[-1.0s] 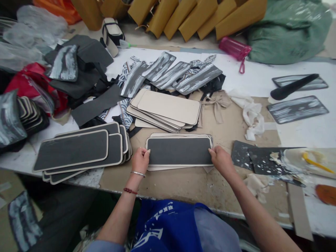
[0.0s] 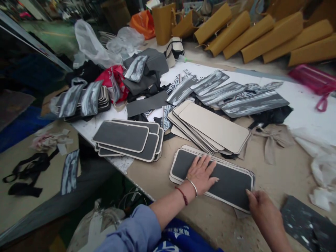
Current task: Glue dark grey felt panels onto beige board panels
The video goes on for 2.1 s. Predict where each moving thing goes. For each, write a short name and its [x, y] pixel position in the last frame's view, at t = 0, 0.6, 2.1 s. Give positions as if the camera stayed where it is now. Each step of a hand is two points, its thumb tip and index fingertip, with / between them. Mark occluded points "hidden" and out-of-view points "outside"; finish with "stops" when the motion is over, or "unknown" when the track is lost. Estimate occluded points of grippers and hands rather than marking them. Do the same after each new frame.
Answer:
dark grey felt panel: [213, 178] [211, 177] [203, 171]
left hand: [219, 181]/[216, 162] [200, 171]/[198, 154] [184, 160]/[178, 147]
right hand: [247, 190]/[253, 199] [257, 192]/[258, 200] [221, 174]/[232, 161]

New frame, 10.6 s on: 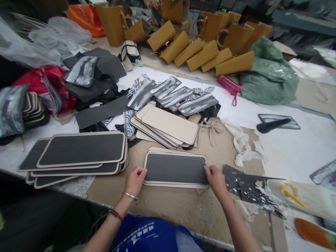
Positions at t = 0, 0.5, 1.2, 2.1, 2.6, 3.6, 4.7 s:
left hand: [146, 170]/[144, 175] [145, 170]/[144, 175] [144, 172]/[143, 176] [148, 172]/[144, 176] [146, 172]/[144, 177] [147, 166]/[149, 163] [169, 168]/[170, 154]
right hand: [205, 167]/[208, 173] [204, 167]/[207, 173] [204, 167]/[206, 172] [206, 167]/[206, 169] [205, 166]/[206, 169] [204, 167]/[207, 169] [186, 164]/[194, 152]

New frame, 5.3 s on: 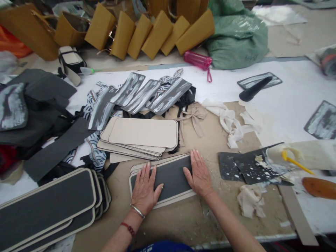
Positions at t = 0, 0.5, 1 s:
left hand: [161, 184]/[156, 167] [133, 197]/[131, 184] [131, 197]/[132, 189]
right hand: [186, 168]/[192, 152] [203, 175]/[201, 169] [201, 177]/[204, 174]

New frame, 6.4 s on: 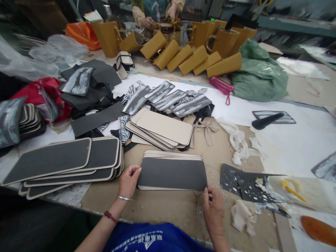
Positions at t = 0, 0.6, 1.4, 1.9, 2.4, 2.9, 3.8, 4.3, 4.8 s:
left hand: [142, 168]/[140, 169] [141, 172]/[140, 172] [140, 173]/[141, 171] [142, 174]/[142, 172] [141, 174]/[142, 172] [141, 174]/[142, 172] [142, 173]/[141, 172] [156, 173]/[156, 163] [166, 172]/[166, 158]
right hand: [206, 191]/[205, 191] [205, 184]/[205, 190] [202, 184]/[204, 188] [204, 184]/[205, 188] [204, 184]/[205, 188] [203, 183]/[204, 187] [203, 184]/[204, 188] [204, 184]/[205, 188] [206, 183]/[206, 187]

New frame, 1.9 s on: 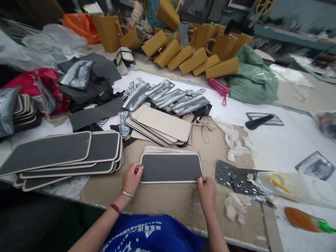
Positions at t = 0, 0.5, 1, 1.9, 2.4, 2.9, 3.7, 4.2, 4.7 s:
left hand: [141, 167]/[141, 166] [141, 167]/[141, 166] [140, 168]/[141, 166] [141, 166]/[141, 166] [156, 167]/[156, 157] [165, 166]/[165, 153] stops
right hand: [200, 177]/[201, 181] [200, 178]/[201, 181] [200, 177]/[200, 181] [199, 178]/[200, 182] [200, 178]/[201, 182] [202, 177]/[202, 180] [170, 164]/[176, 150] [183, 164]/[193, 152] [202, 170]/[200, 168]

